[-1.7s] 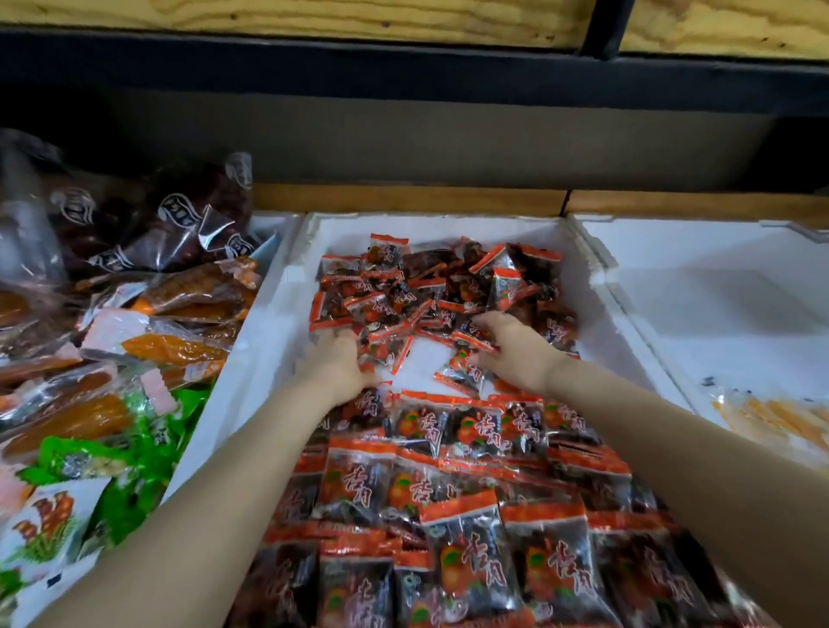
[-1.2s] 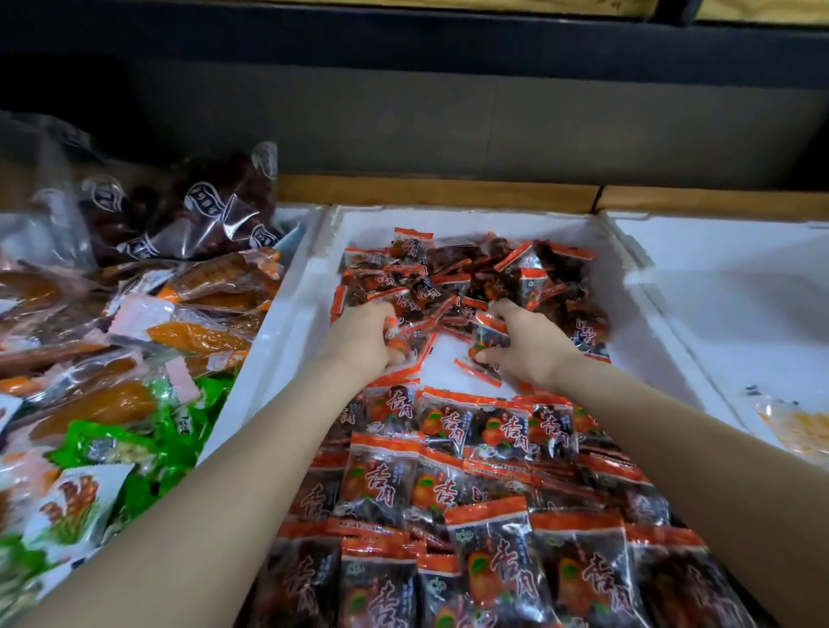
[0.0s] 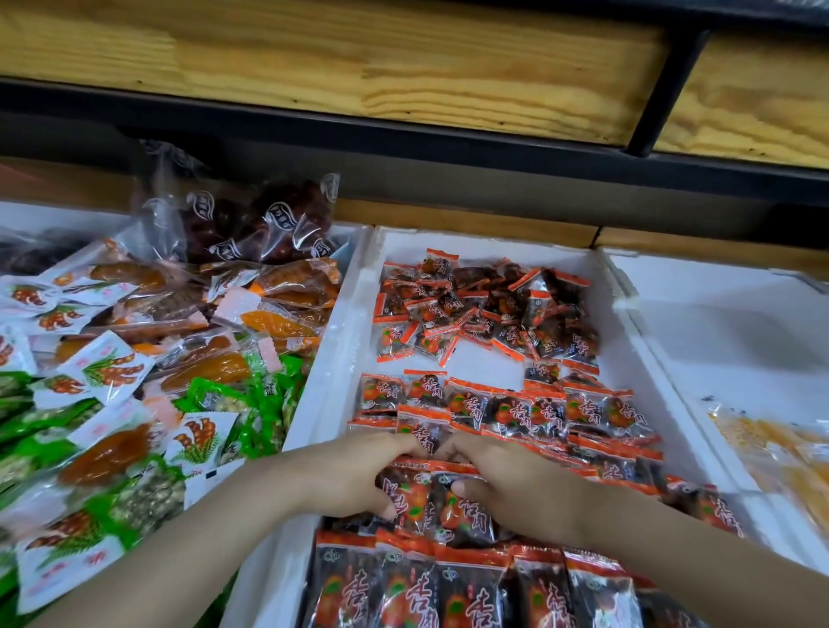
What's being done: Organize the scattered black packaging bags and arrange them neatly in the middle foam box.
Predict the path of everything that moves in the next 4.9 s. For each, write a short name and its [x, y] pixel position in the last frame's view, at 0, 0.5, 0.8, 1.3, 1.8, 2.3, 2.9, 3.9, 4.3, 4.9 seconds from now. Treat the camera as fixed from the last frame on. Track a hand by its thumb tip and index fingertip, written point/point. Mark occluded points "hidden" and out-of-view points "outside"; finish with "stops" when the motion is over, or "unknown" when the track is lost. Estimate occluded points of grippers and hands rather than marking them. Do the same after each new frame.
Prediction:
black snack packet with orange edges: [408, 495] [418, 478] [419, 426] [412, 485] [406, 488] [412, 492] stops
black snack packet with orange edges: hidden hidden hidden hidden hidden hidden hidden [480, 365] [450, 350] [404, 430]
black snack packet with orange edges: hidden hidden hidden hidden hidden hidden hidden [436, 351] [391, 343] [305, 376]
left hand: [403, 505]/[433, 456] [432, 467]/[437, 427] [435, 428]/[454, 405] [425, 497]/[406, 466] [421, 492]/[424, 464] [465, 431]/[467, 399] [455, 339]/[443, 304] [479, 351]/[477, 352] [448, 347]/[427, 318] [328, 380]/[324, 354]
right hand: [442, 473]/[426, 456] [451, 486]/[442, 463] [452, 485]/[444, 463] [459, 477]/[442, 456] [487, 445]/[455, 450] [510, 393]/[500, 369] [528, 359]/[541, 326] [517, 389]/[514, 396] [478, 356]/[461, 361] [375, 456]/[389, 406]

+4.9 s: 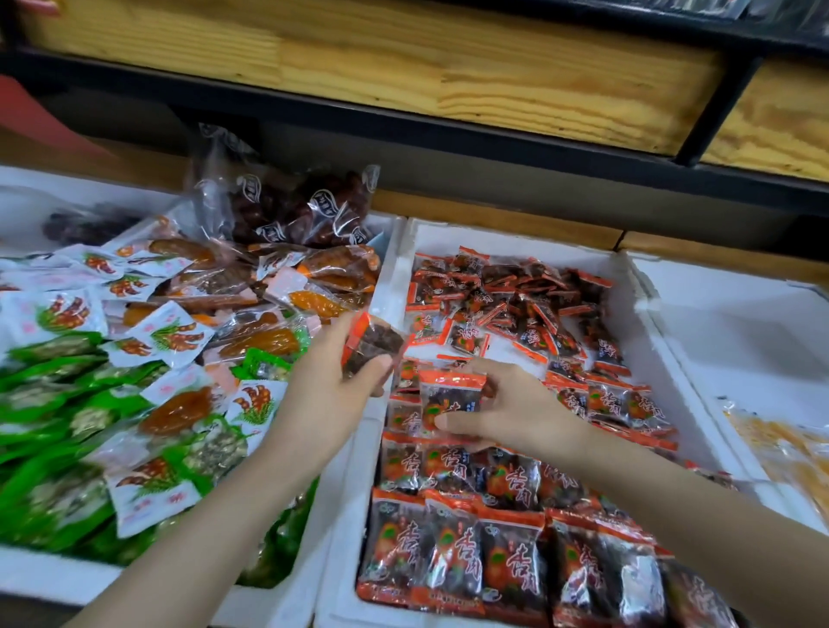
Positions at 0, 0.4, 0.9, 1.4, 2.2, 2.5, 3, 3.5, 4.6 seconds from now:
black snack packet with orange edges: [449, 404] [411, 449] [401, 468] stops
black snack packet with orange edges: [372, 347] [347, 356] [426, 373] [476, 318] [441, 322] [446, 346] [422, 374] [415, 394] [416, 414]
black snack packet with orange edges: hidden hidden hidden hidden [479, 318] [507, 334] [467, 382] [476, 387] [460, 410]
left hand: [389, 353]/[392, 328] [362, 360]/[361, 330] [414, 387]/[448, 362] [487, 319]/[478, 294] [449, 318]/[435, 303] [454, 344]/[450, 314] [430, 365]/[432, 339] [433, 379]/[443, 349] [469, 340]/[469, 310]
right hand: [426, 423]/[436, 381] [400, 443]/[405, 415] [452, 331]/[423, 358] [488, 314]/[485, 306] [472, 320]/[478, 314] [497, 324]/[504, 337] [460, 369]/[468, 373] [472, 364]/[479, 373] [501, 343]/[500, 317]

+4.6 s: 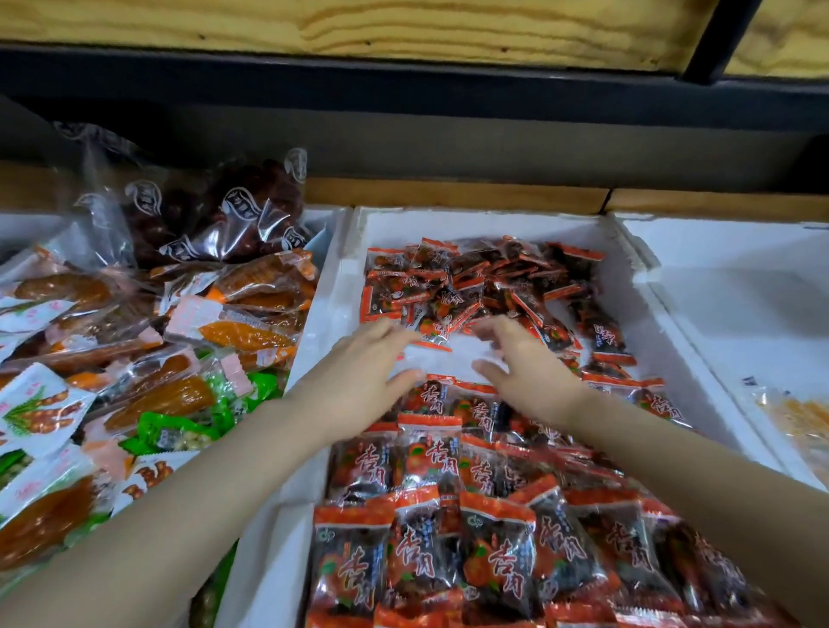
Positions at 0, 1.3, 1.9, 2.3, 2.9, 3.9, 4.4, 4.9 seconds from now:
black snack packet with orange edges: hidden [465, 299] [444, 305] [460, 315] [464, 313] [407, 355] [435, 372] [487, 387]
black snack packet with orange edges: hidden hidden [546, 317] [553, 329] [508, 328] [484, 449] [490, 460] [490, 460]
black snack packet with orange edges: hidden hidden hidden hidden hidden [552, 378] [553, 387] [555, 399]
left hand: [432, 360]/[430, 319] [466, 285]/[468, 296] [465, 292]/[459, 279] [478, 300]/[469, 289] [488, 314]/[470, 306] [430, 338]/[426, 325] [455, 369]/[445, 345] [497, 391]/[492, 388]
right hand: [476, 353]/[472, 319] [513, 285]/[497, 257] [524, 334]/[538, 287] [533, 350]/[546, 317] [480, 336]/[478, 320] [479, 424]/[500, 441] [496, 378]/[487, 361] [542, 395]/[538, 378]

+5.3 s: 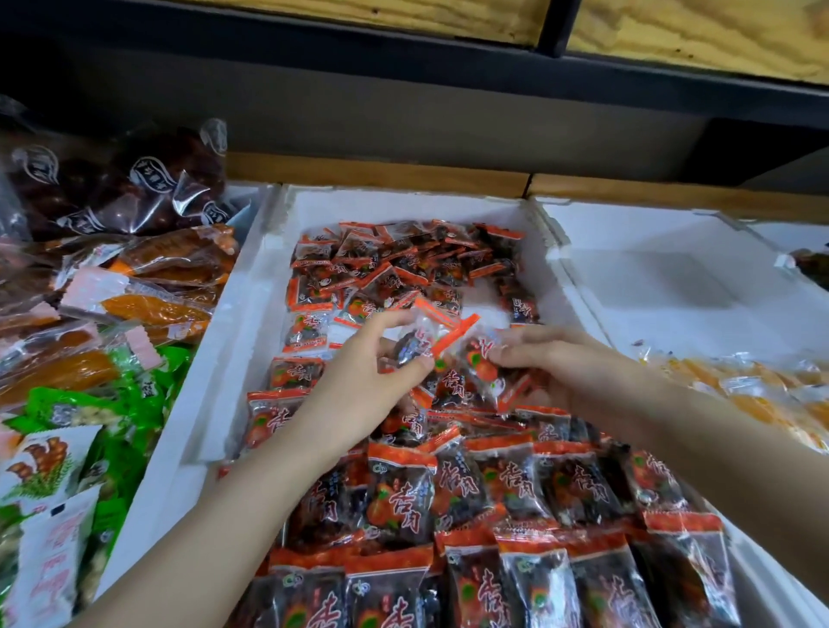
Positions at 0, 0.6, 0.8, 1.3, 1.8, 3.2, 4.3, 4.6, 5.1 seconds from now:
black snack packet with orange edges: [422, 337] [448, 387] [458, 385] [441, 402] [429, 417] hidden hidden hidden hidden
black snack packet with orange edges: [482, 364] [498, 385] [505, 393] [496, 404] [494, 414] hidden hidden hidden hidden
black snack packet with orange edges: hidden hidden hidden [446, 333] [446, 333] [446, 333] [444, 330] [426, 299] [488, 306]
black snack packet with orange edges: hidden hidden hidden [483, 339] [483, 339] [483, 339] [473, 332] [495, 276] [542, 339]
left hand: [438, 356]/[425, 321] [463, 374]/[466, 361] [467, 369]/[465, 362] [449, 393]/[454, 388] [452, 405]/[458, 399] [462, 453]/[452, 384] [457, 340]/[431, 324] [444, 285]/[418, 272] [519, 303]/[504, 282]
right hand: [482, 360]/[475, 359] [491, 389]/[487, 370] [488, 382]/[505, 392] [485, 397]/[490, 400] [460, 378]/[440, 365] [465, 409]/[451, 374] [468, 347]/[471, 318] [491, 275]/[503, 260] [537, 341]/[531, 313]

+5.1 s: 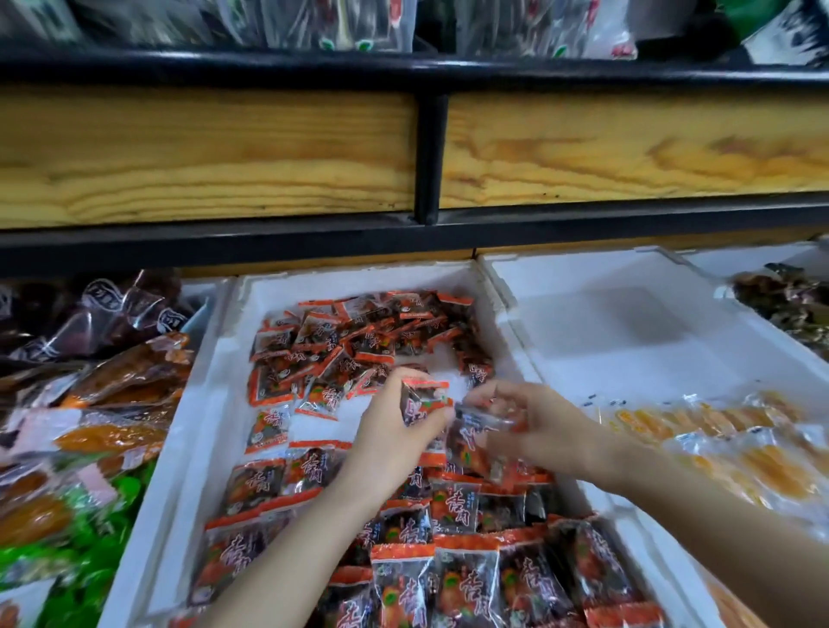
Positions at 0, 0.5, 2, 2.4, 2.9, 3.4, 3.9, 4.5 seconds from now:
black snack packet with orange edges: [425, 408] [462, 432] [458, 437] [480, 469] [479, 444] [451, 501] [446, 506] [446, 506]
black snack packet with orange edges: [477, 438] [519, 461] [518, 441] [523, 442] [532, 442] [499, 499] stops
black snack packet with orange edges: hidden [481, 375] [481, 375] [481, 375] [481, 375] [481, 375] [481, 375] [461, 378]
left hand: [452, 404]/[438, 382] [496, 422]/[481, 396] [470, 434]/[470, 424] [499, 458]/[478, 439] [488, 477]/[493, 440] [462, 483]/[466, 455] [458, 458]/[461, 432] [431, 392]/[411, 357]
right hand: [474, 438]/[465, 413] [529, 470]/[530, 451] [526, 447]/[512, 446] [501, 473]/[470, 423] [538, 422]/[543, 423] [491, 469]/[489, 468] [491, 423]/[483, 398] [448, 395]/[466, 349]

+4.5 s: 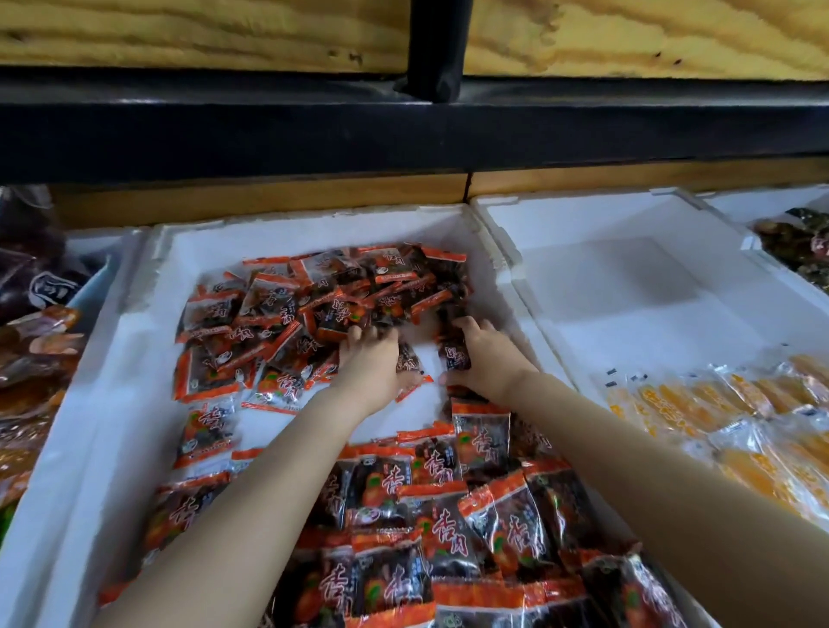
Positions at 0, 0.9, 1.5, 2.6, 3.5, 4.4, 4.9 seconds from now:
black snack packet with orange edges: [407, 366] [437, 379] [473, 421] [461, 396] [462, 389] hidden hidden
black snack packet with orange edges: [455, 355] [509, 338] [548, 417] [505, 410] [517, 419] [520, 347] [547, 364]
black snack packet with orange edges: hidden hidden [451, 334] [451, 334] [451, 334] [449, 335] [433, 351]
left hand: [418, 372]/[391, 329] [445, 357]/[442, 343] [509, 398]/[472, 343] [467, 388]/[456, 361] [437, 353]/[441, 349] [460, 345]/[423, 329] [419, 339]/[440, 333]
right hand: [439, 375]/[459, 317] [519, 328]/[516, 331] [540, 388]/[538, 382] [484, 402]/[464, 379] [490, 392]/[477, 343] [507, 327]/[517, 318] [536, 348]/[531, 317]

